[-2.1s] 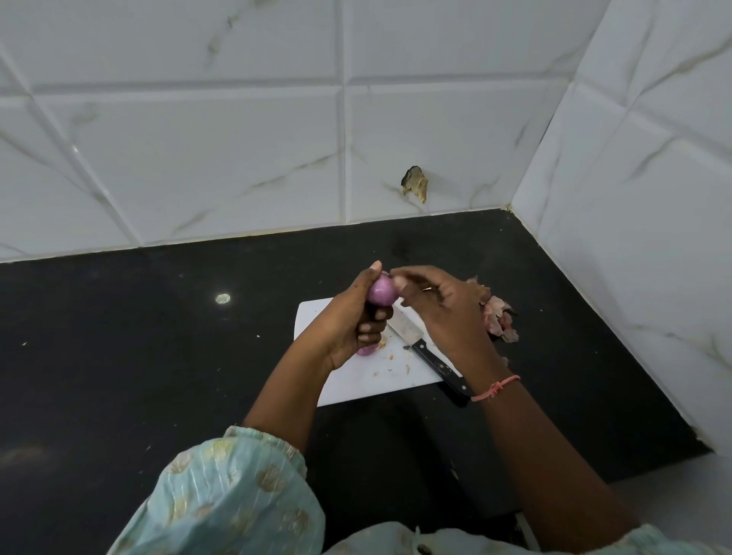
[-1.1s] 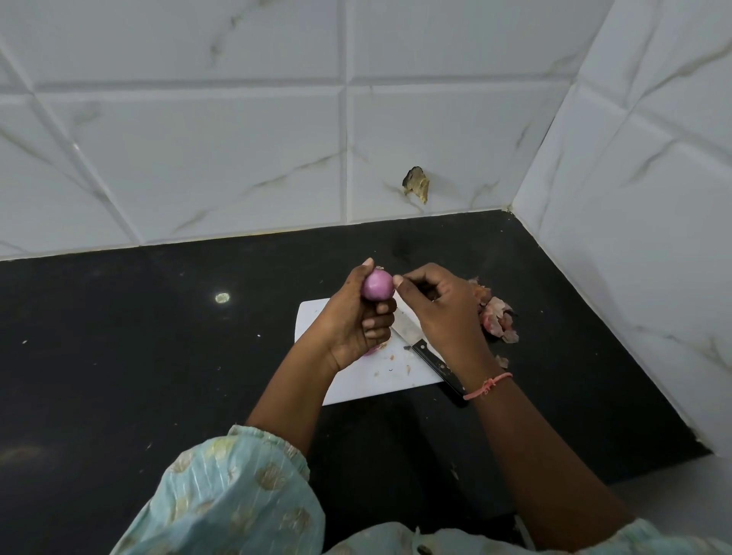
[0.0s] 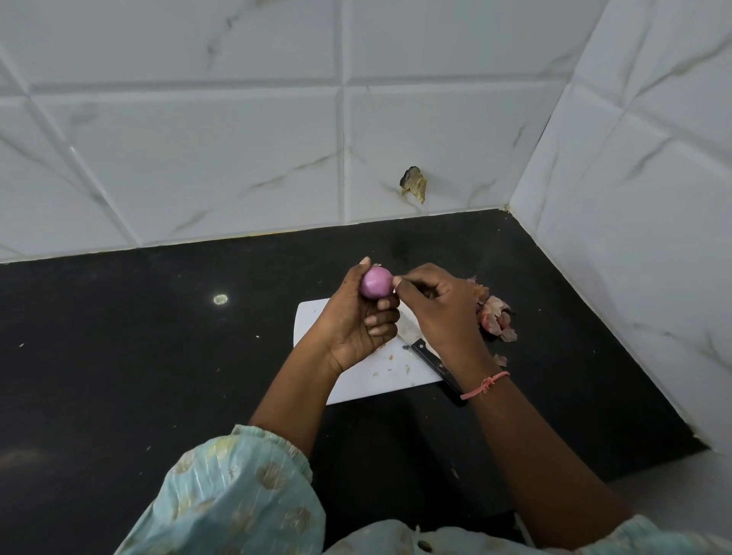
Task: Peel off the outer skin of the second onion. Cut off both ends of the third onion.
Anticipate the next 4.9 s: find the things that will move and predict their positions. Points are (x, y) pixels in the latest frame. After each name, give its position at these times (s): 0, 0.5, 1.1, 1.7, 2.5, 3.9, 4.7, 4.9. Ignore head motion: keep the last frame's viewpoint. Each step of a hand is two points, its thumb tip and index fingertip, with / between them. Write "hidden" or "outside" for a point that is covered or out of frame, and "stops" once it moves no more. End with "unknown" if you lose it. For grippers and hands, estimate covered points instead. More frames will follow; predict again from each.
small purple onion: (376, 283) (376, 280) (376, 278) (378, 279) (385, 279) (345, 287) (343, 314) (344, 311)
black-handled kitchen knife: (420, 347) (420, 347) (420, 347) (420, 347) (420, 347) (420, 347) (417, 336) (419, 326)
left hand: (373, 261)/(396, 294) (367, 264)/(394, 291) (361, 264)/(397, 290) (365, 263)/(391, 296) (373, 252)/(394, 290) (340, 280)/(339, 275) (351, 305)/(337, 310) (352, 300)/(337, 305)
right hand: (398, 282)/(394, 284) (423, 279)/(404, 284) (398, 280)/(396, 282) (428, 286)/(411, 289) (421, 291)/(415, 287) (453, 304)/(456, 298) (419, 351)/(423, 335) (415, 335)/(422, 328)

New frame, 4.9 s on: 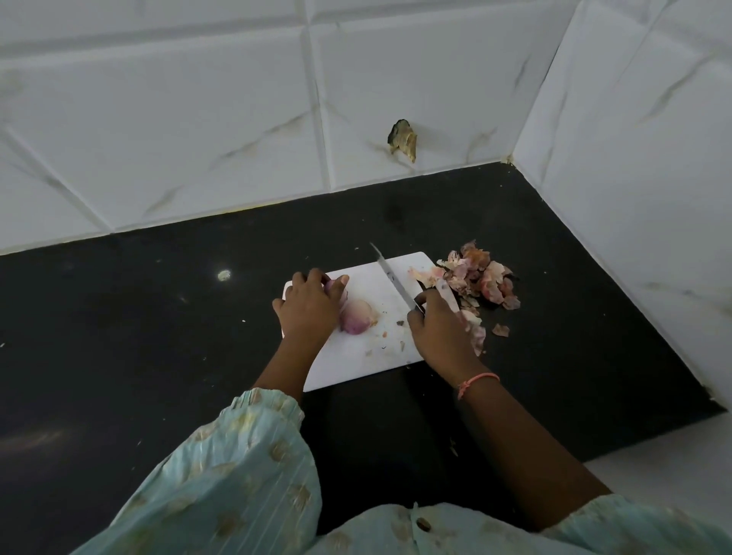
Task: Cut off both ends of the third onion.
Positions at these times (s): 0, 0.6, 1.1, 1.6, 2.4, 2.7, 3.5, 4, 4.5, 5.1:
small purple onion: (333, 288) (330, 292) (330, 302) (330, 303) (325, 300) (318, 282) (327, 298) stops
pale pink onion: (357, 317) (369, 302) (376, 288) stops
black-handled kitchen knife: (411, 302) (376, 280) (370, 303) (359, 314) (372, 304) (374, 305) (362, 310) (347, 315) (341, 314) (349, 336)
left hand: (340, 276)/(325, 282) (339, 294)/(331, 278) (342, 312)/(329, 291) (340, 314)/(329, 296) (341, 300)/(318, 287) (320, 256)/(313, 279) (330, 271)/(314, 282) (319, 300)/(318, 281) (320, 303)/(318, 284) (313, 302)/(316, 284)
right hand: (409, 309)/(416, 301) (358, 311)/(377, 290) (373, 312)/(370, 298) (358, 316)/(363, 324) (373, 311)/(383, 295) (375, 304)/(384, 299) (361, 308)/(365, 304) (348, 318)/(353, 310) (338, 320)/(348, 320) (360, 365)/(365, 348)

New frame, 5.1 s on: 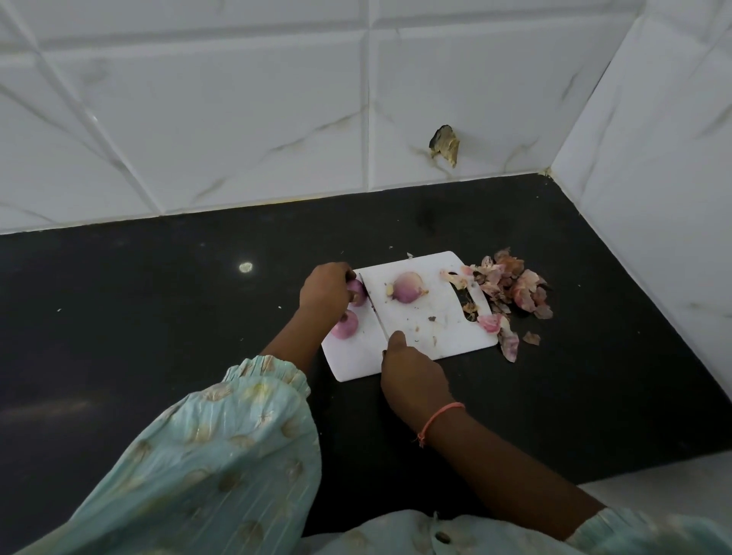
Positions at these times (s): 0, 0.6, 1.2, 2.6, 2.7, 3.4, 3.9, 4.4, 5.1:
pale pink onion: (407, 287) (407, 287) (410, 274) (402, 278) (401, 281) (404, 292) (394, 297) stops
black-handled kitchen knife: (383, 330) (408, 292) (465, 294) (453, 307) (451, 305) (451, 308) (426, 315) (411, 301) (419, 316)
left hand: (348, 295)/(352, 278) (353, 295)/(351, 278) (423, 284)/(417, 262) (389, 259)/(411, 269) (387, 254)/(410, 271) (413, 297)/(403, 277) (398, 307)/(389, 276) (399, 305)/(395, 283) (399, 308)/(391, 283)
right hand: (390, 359)/(396, 344) (405, 294)/(414, 282) (460, 299)/(463, 307) (455, 308)/(447, 319) (454, 305)/(447, 312) (447, 319)/(452, 315) (424, 317)/(434, 317) (423, 309)/(424, 306) (430, 332)/(430, 325)

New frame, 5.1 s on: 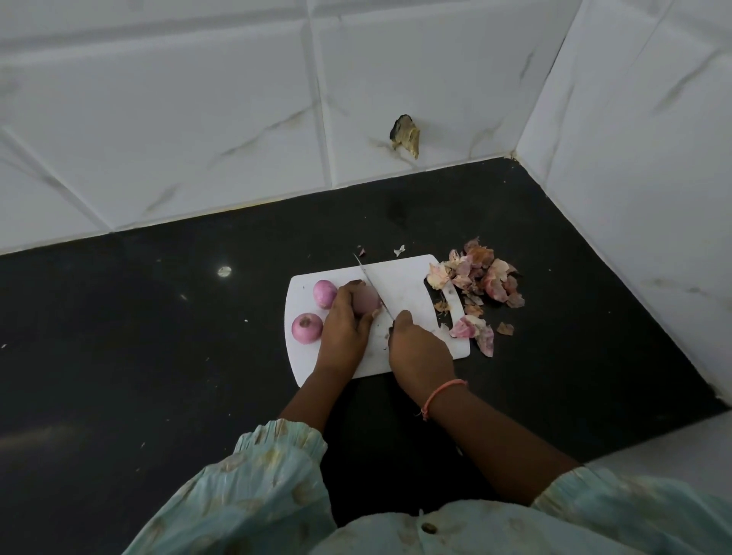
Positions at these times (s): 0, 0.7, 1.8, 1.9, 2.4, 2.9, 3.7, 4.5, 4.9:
pale pink onion: (365, 299) (365, 300) (367, 304) (367, 303) (369, 302) (367, 299) (379, 302) stops
black-handled kitchen knife: (390, 317) (398, 330) (393, 321) (399, 331) (467, 309) (430, 319) (431, 316) (410, 316) (412, 322)
left hand: (370, 311)/(360, 285) (372, 311)/(361, 289) (372, 311)/(359, 290) (374, 311)/(360, 290) (369, 311)/(361, 285) (375, 309)/(357, 281) (388, 312)/(371, 283) (383, 319)/(375, 286) (382, 316)/(376, 286)
right hand: (403, 333)/(402, 325) (396, 332)/(406, 337) (401, 330)/(404, 328) (410, 344)/(412, 339) (466, 317)/(476, 319) (426, 322)/(437, 326) (431, 318)/(435, 325) (412, 319)/(419, 329) (412, 327)/(420, 342)

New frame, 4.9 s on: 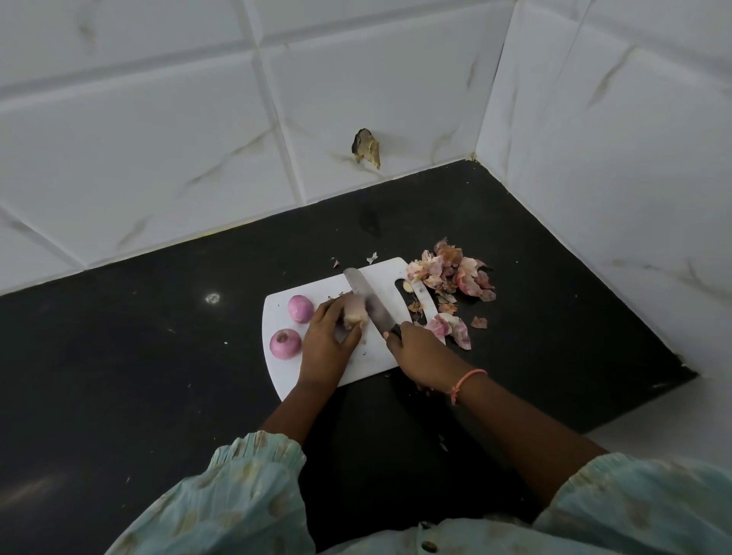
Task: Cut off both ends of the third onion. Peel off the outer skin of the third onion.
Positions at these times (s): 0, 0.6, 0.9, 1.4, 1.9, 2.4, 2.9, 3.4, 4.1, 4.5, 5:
pale pink onion: (353, 310) (353, 308) (353, 309) (350, 311) (361, 289) (354, 287) (370, 276) (362, 276) (366, 276) (359, 273) (356, 273)
black-handled kitchen knife: (387, 326) (396, 343) (433, 308) (392, 318) (389, 323) stops
left hand: (358, 324)/(350, 295) (360, 327)/(347, 298) (363, 325)/(346, 296) (362, 322)/(348, 301) (340, 287)/(366, 279) (336, 265)/(368, 282) (373, 280)/(372, 251) (363, 280)/(355, 258) (367, 285)/(357, 254) (368, 286)/(358, 254) (362, 277)/(349, 253)
right hand: (387, 331)/(397, 344) (412, 360)/(416, 351) (434, 312)/(446, 305) (401, 333)/(405, 314) (368, 297)/(371, 271) (364, 292)/(368, 265) (380, 277)/(391, 269) (383, 275)/(386, 273) (393, 270)/(390, 274) (384, 269)/(383, 263) (389, 264)/(392, 257)

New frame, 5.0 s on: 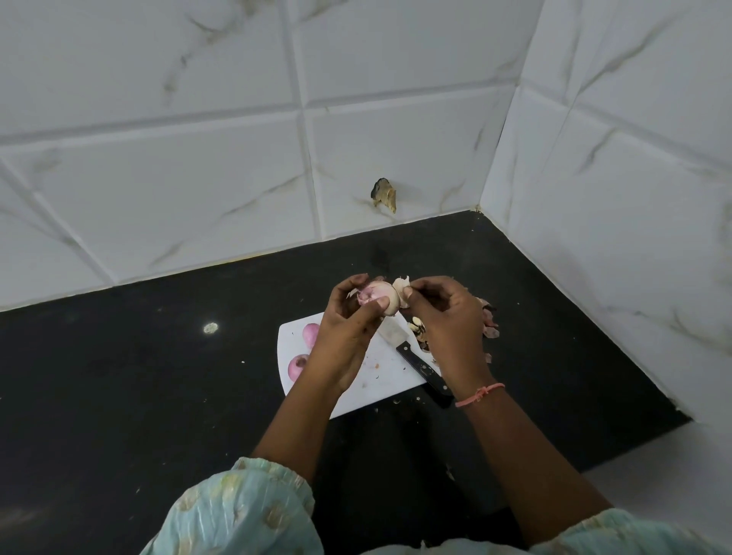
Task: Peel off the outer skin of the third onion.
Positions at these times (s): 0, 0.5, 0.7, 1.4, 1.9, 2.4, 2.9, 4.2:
pale pink onion: (379, 299) (381, 301) (383, 296) (383, 293) (384, 293) (379, 297) (364, 295) (372, 291)
left hand: (384, 302)/(372, 280) (396, 318)/(366, 274) (398, 319)/(371, 272) (393, 314)/(373, 277) (387, 307)/(377, 271) (382, 305)/(375, 274) (369, 298)/(362, 268) (378, 300)/(377, 278)
right hand: (408, 292)/(412, 287) (455, 315)/(447, 300) (401, 292)/(404, 277) (389, 299)/(393, 279) (396, 298)/(393, 271) (397, 296)/(398, 288) (390, 289)/(400, 286) (390, 293)/(390, 282)

